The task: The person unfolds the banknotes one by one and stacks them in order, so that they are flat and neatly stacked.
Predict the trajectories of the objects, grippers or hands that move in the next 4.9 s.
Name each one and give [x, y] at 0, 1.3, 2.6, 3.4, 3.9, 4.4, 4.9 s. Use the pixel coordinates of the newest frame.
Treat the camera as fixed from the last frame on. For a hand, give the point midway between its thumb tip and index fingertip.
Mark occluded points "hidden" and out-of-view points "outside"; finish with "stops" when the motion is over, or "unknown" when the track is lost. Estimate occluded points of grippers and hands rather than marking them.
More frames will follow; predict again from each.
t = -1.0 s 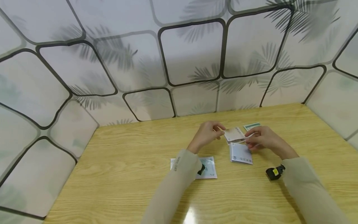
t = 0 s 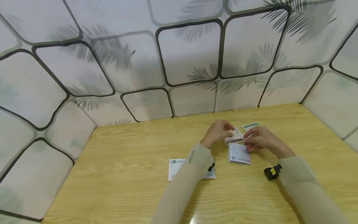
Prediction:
pinkish-tan 20 banknote: [235, 136] [236, 135] [229, 123] [226, 127] [222, 128] [217, 129] [211, 132]
left hand: [233, 132] [234, 130] [214, 118] [206, 124] [201, 126] [196, 128] [189, 128]
right hand: [244, 139] [245, 138] [244, 129] [244, 127] [241, 127] [236, 128] [229, 125]

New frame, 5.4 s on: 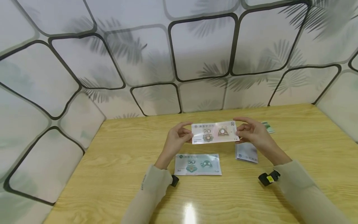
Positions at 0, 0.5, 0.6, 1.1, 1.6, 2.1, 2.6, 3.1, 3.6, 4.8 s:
pinkish-tan 20 banknote: [215, 133] [211, 136] [209, 138] [209, 139] [206, 145] [202, 150] [201, 154] [200, 158] [198, 162] [208, 163]
left hand: [193, 128] [189, 133] [187, 133] [186, 136] [183, 141] [181, 145] [180, 148] [180, 152] [179, 154] [196, 143]
right hand: [233, 125] [232, 128] [230, 128] [228, 131] [224, 138] [220, 145] [218, 151] [217, 153] [215, 156] [252, 128]

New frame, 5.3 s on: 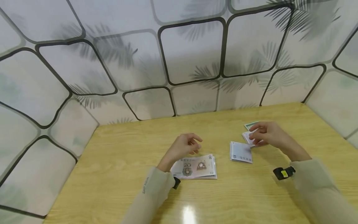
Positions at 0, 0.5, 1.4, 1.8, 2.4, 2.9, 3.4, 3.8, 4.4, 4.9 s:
blue 10 banknote: [241, 152] [241, 152] [241, 152] [241, 152] [241, 152] [238, 148] [238, 137] [237, 144] [235, 141] [232, 138]
left hand: [201, 143] [211, 146] [219, 145] [224, 146] [229, 147] [231, 145] [227, 140] [223, 139] [219, 135] [211, 133]
right hand: [249, 133] [248, 141] [248, 145] [248, 145] [246, 146] [245, 144] [243, 136] [243, 132] [244, 136] [246, 135]

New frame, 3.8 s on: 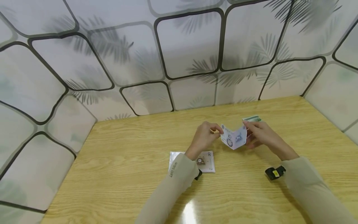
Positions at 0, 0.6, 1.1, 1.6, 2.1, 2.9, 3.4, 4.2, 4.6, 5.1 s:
blue 10 banknote: [234, 139] [232, 135] [229, 133] [224, 133] [221, 133] [215, 136] [211, 136] [206, 141] [204, 143] [200, 147]
left hand: [221, 134] [217, 130] [209, 128] [205, 130] [201, 130] [194, 134] [190, 134] [185, 140] [182, 141] [178, 145]
right hand: [241, 127] [243, 130] [244, 130] [243, 131] [240, 131] [234, 133] [231, 135] [225, 138] [223, 140] [220, 143]

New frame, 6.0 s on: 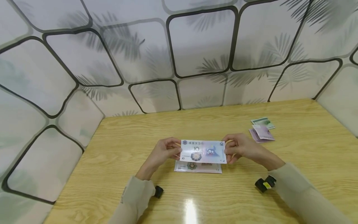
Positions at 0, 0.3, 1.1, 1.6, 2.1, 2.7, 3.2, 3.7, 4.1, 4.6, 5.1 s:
blue 10 banknote: [203, 152] [201, 153] [199, 158] [199, 160] [198, 161] [201, 158] [203, 155] stops
left hand: [182, 147] [180, 148] [179, 152] [178, 152] [175, 153] [179, 150] [182, 143] [193, 138] [199, 137] [208, 135] [215, 135]
right hand: [222, 148] [219, 150] [215, 154] [216, 154] [220, 150] [220, 145] [224, 140] [242, 136] [252, 135] [262, 133] [268, 131]

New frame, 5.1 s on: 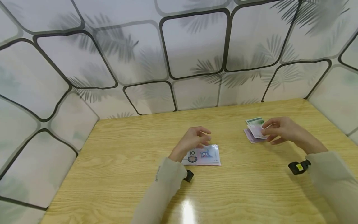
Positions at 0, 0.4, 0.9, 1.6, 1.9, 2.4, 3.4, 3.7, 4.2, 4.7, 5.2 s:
purple 5 banknote: [255, 133] [255, 133] [255, 133] [255, 133] [255, 133] [255, 133] [258, 133] [260, 130] [262, 128] [255, 124] [250, 124]
left hand: [210, 135] [218, 135] [226, 132] [238, 130] [240, 130] [245, 130] [250, 129] [250, 122] [244, 119] [234, 120] [227, 121]
right hand: [262, 130] [265, 130] [269, 126] [270, 129] [269, 130] [269, 131] [267, 131] [263, 131] [264, 133] [267, 127] [265, 125]

